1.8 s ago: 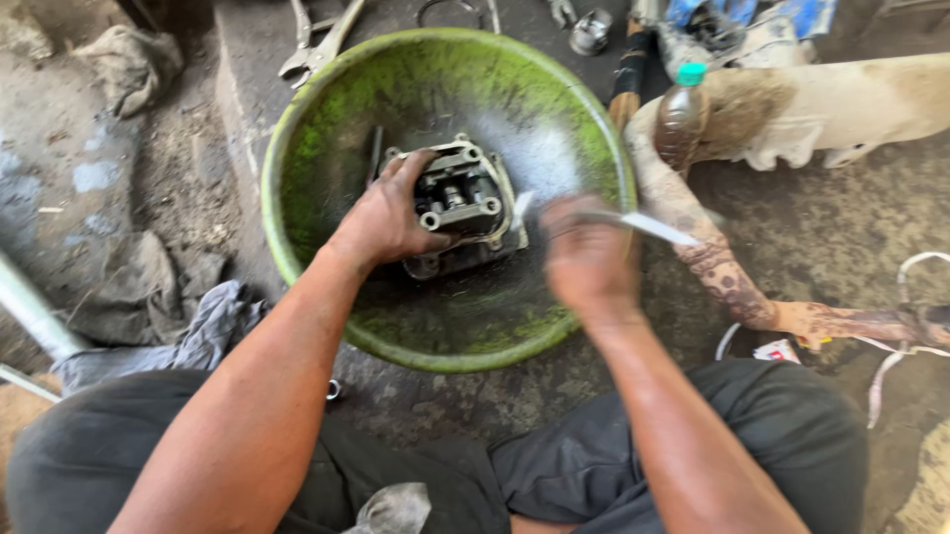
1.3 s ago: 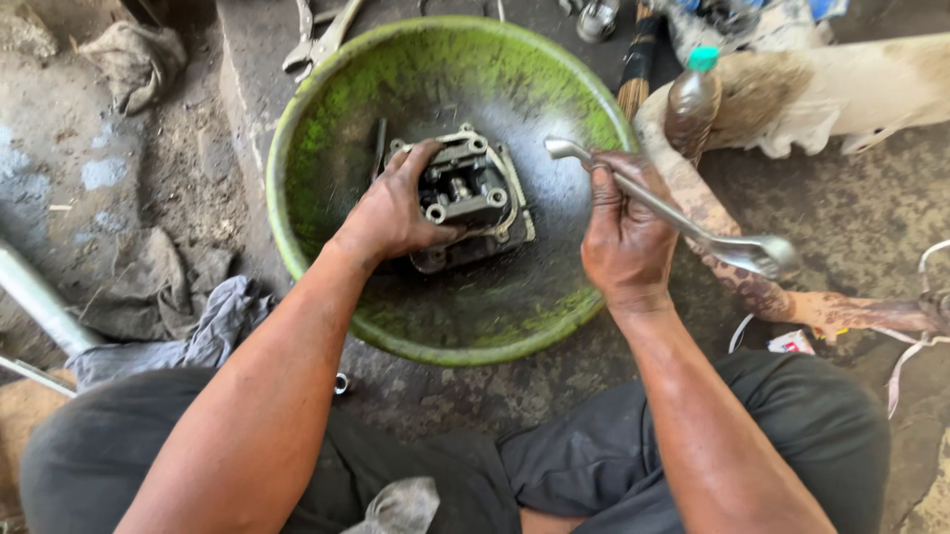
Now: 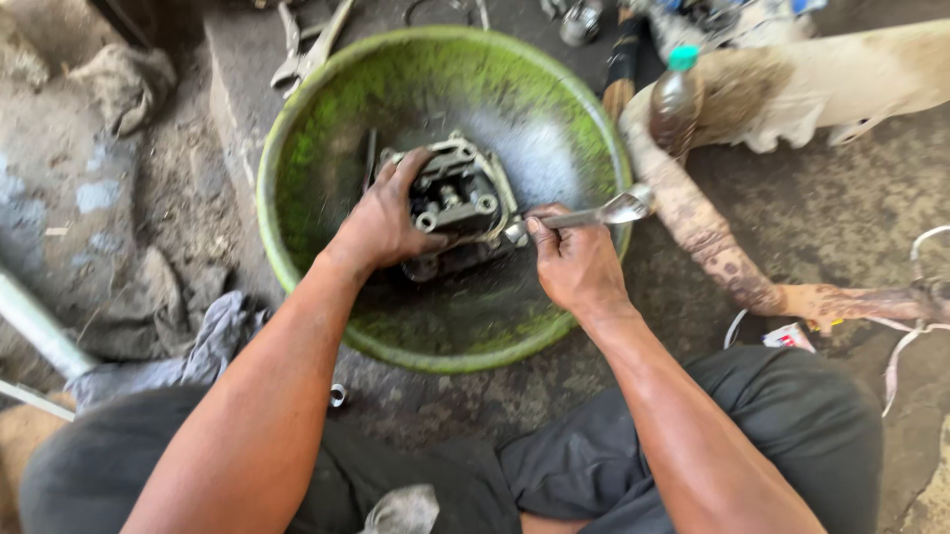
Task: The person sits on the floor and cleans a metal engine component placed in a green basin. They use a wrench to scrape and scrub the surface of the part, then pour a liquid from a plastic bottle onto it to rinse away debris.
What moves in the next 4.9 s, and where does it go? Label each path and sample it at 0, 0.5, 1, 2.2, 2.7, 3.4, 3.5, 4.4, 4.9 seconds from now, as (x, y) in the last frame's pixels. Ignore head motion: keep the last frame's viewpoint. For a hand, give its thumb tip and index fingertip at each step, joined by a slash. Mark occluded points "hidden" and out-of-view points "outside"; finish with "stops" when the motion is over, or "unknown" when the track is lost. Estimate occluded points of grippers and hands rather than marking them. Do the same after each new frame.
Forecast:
long silver ring wrench: (579, 218) (621, 232) (664, 220) (632, 194) (698, 188) (611, 186) (677, 182) (679, 184) (592, 199)
left hand: (446, 243)/(427, 147) (448, 249)/(425, 156) (452, 245)/(427, 151) (424, 242)/(447, 143) (475, 224)/(427, 146) (488, 220)/(427, 163) (483, 224)/(428, 164) stops
right hand: (532, 222)/(532, 220) (557, 205)/(545, 222) (593, 178)/(582, 174) (573, 198)/(574, 205) (634, 163)/(638, 161) (560, 183)/(546, 196) (600, 168)/(576, 174) (589, 167)/(570, 175) (548, 181)/(542, 185)

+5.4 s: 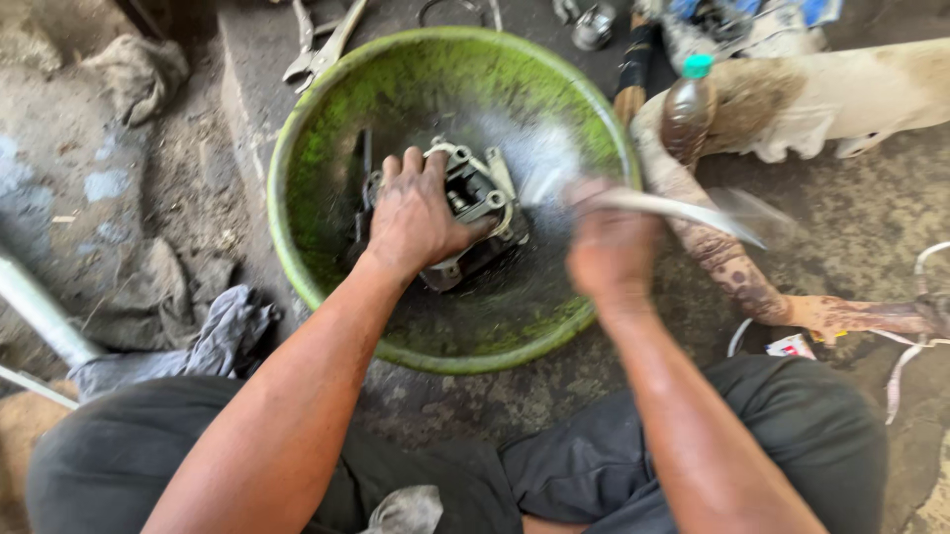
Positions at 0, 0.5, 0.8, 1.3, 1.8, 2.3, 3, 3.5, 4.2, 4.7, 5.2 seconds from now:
long silver ring wrench: (653, 205) (670, 210) (654, 223) (631, 237) (639, 243) (589, 269) (633, 258) (804, 210) (611, 332) stops
metal engine cylinder head: (447, 212) (443, 212) (443, 213) (443, 211) (442, 215) (444, 214) (443, 215) (462, 221) (520, 217) (520, 217) (432, 229)
flat metal scraper blade: (500, 175) (500, 175) (500, 175) (500, 175) (500, 175) (500, 175) (500, 175) (500, 175) (554, 172) (592, 170) (543, 217)
left hand: (491, 223)/(441, 161) (487, 225)/(436, 157) (488, 228)/(437, 159) (490, 227)/(437, 155) (483, 227)/(433, 155) (490, 226)/(436, 154) (490, 229)/(437, 155) (494, 236)/(447, 161) (512, 133)/(486, 118) (560, 149)/(537, 149) (481, 252)/(436, 144)
right hand: (589, 178)/(576, 176) (587, 178)/(572, 185) (571, 183)/(562, 177) (575, 193)/(560, 196) (599, 195)/(584, 189) (553, 226)/(544, 222) (580, 219)/(563, 220) (732, 182)/(704, 239) (713, 242)/(707, 222) (620, 202)/(627, 181) (539, 223)/(532, 199)

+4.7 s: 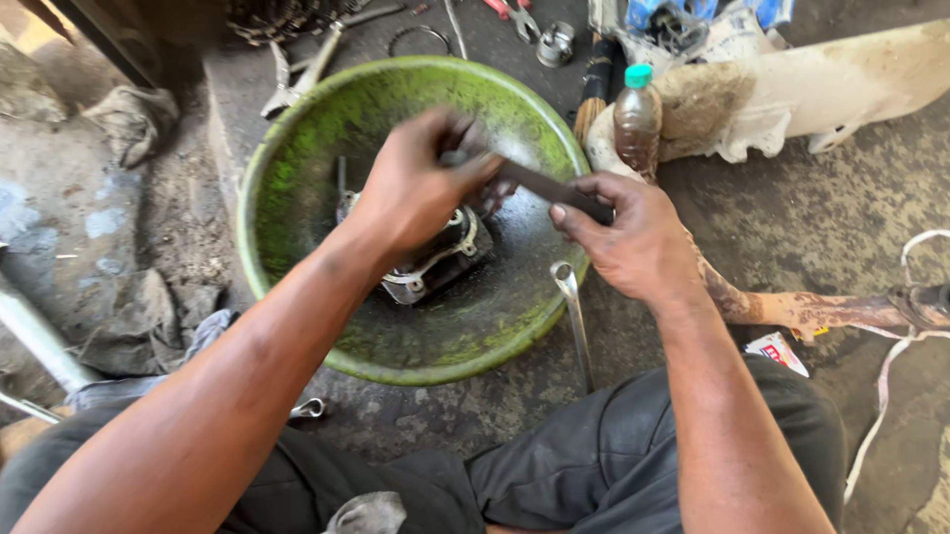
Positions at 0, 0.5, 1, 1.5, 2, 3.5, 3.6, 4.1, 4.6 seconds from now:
metal engine cylinder head: (427, 255) (380, 245) (384, 230) (381, 225) (381, 226) (382, 224) (383, 224) (379, 227) (374, 226)
flat metal scraper blade: (534, 182) (501, 230) (488, 249) (484, 244) (490, 242) (487, 245) (491, 251) (506, 242) (492, 269)
left hand: (491, 164)/(469, 165) (442, 266)/(392, 167) (416, 254)/(395, 168) (409, 252)/(395, 164) (412, 251)/(402, 164) (415, 248)/(403, 161) (415, 244)/(405, 158) (414, 250)/(397, 163) (424, 247)/(392, 163)
right hand: (557, 209)/(567, 190) (492, 235)/(488, 213) (486, 260)/(493, 252) (493, 263)/(503, 257) (496, 254)/(504, 248) (503, 256)/(491, 239) (502, 261)/(497, 248) (513, 237)/(504, 232) (521, 262)/(530, 268)

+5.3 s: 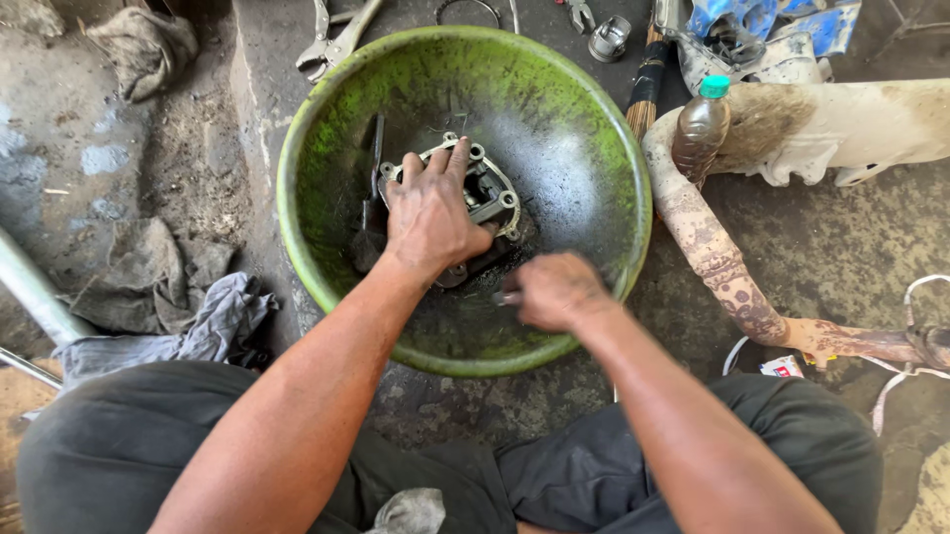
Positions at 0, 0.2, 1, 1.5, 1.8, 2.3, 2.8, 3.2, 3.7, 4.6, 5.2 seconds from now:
long silver ring wrench: (631, 370) (631, 370) (631, 370) (631, 370) (631, 370) (631, 370) (631, 370) (631, 370) (742, 330) (755, 120) (772, 85)
flat metal scraper blade: (512, 297) (521, 290) (558, 260) (581, 241) (586, 239) (593, 235) (602, 176) (462, 117) (557, 182) (560, 188) (579, 137)
left hand: (482, 231)/(456, 137) (488, 233)/(456, 140) (489, 235)/(455, 138) (482, 232)/(455, 136) (486, 231)/(456, 135) (485, 233)/(462, 136) (572, 229)/(582, 160) (470, 119)/(491, 99) (556, 193)/(549, 175) (540, 178)/(555, 179) (574, 145)/(569, 141)
right hand: (529, 280)/(521, 277) (574, 234)/(561, 232) (570, 247)/(554, 235) (553, 241)/(539, 224) (568, 238)/(548, 225) (559, 225)/(554, 225) (597, 189)/(593, 170) (648, 305)/(672, 322) (675, 284)/(698, 289) (686, 145)/(683, 104) (672, 139)/(676, 139)

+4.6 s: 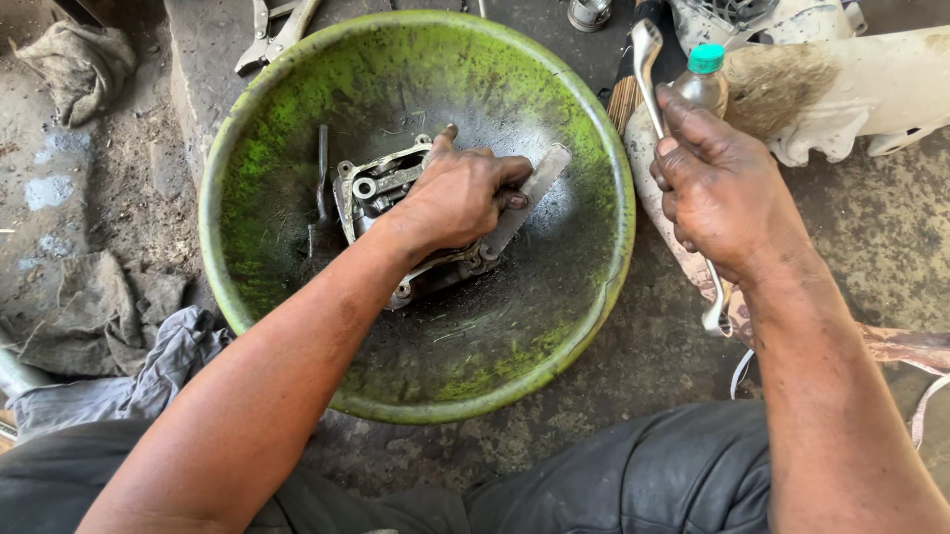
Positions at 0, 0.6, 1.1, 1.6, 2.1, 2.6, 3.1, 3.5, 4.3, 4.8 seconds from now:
long silver ring wrench: (680, 181) (670, 165) (657, 202) hidden (421, 297) (377, 315) (486, 277) (439, 290) (486, 255) (500, 274)
flat metal scraper blade: (527, 199) (540, 143) (561, 154) (468, 54) (464, 133) stops
left hand: (504, 189)/(522, 188) (535, 153)/(530, 148) (531, 134)/(532, 108) (435, 81)/(424, 108) (462, 179)/(430, 151) (469, 187)/(431, 154) (467, 181)/(434, 145) (465, 184)/(433, 152) stops
right hand: (659, 150)/(657, 99) (639, 145)/(646, 143) (610, 177)/(615, 168) (744, 94)/(708, 121) (577, 225)/(564, 225) (581, 223)/(560, 225) (561, 219)/(551, 211) (566, 221)/(553, 218) (565, 203)/(551, 209) (571, 213)/(569, 212)

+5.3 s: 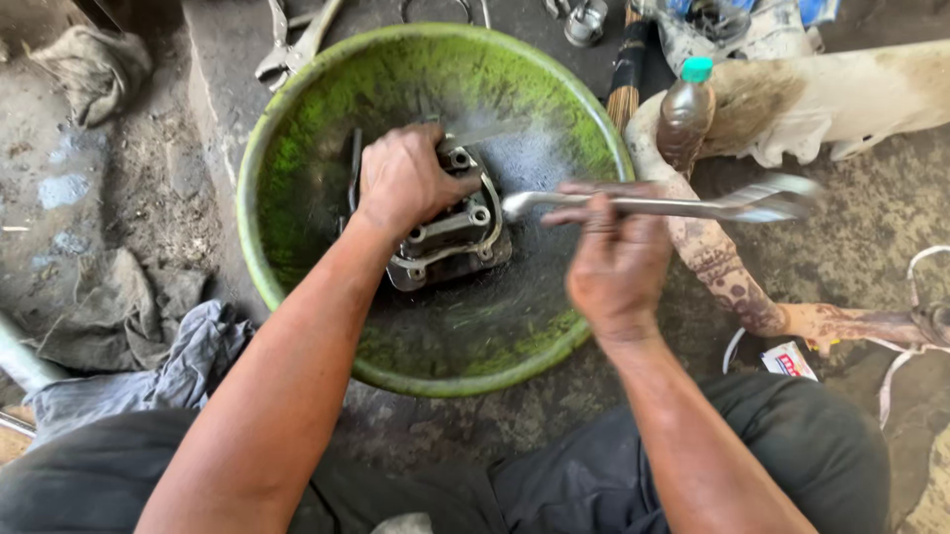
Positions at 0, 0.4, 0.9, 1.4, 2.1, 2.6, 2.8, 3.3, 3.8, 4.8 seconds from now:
long silver ring wrench: (653, 206) (589, 215) (572, 212) (569, 206) (652, 207) (667, 213) (644, 229) (605, 224) (613, 230) (793, 162)
flat metal scraper blade: (475, 136) (479, 137) (477, 133) (477, 132) (476, 131) (480, 132) (474, 134) (482, 126) (486, 129) (501, 29)
left hand: (478, 181)/(438, 153) (481, 183)/(443, 141) (480, 183)/(441, 137) (488, 178)/(448, 141) (481, 176)/(437, 147) (483, 176)/(440, 148) (478, 173)/(441, 147) (477, 175)/(438, 147) (478, 177)/(445, 142) (480, 88)/(498, 111)
right hand: (581, 203)/(575, 205) (560, 205)/(558, 211) (554, 205)/(555, 212) (552, 210)/(553, 218) (574, 193)/(569, 199) (573, 197)/(569, 211) (559, 207)/(550, 224) (550, 208)/(546, 218) (553, 211)/(543, 213) (694, 144)/(670, 176)

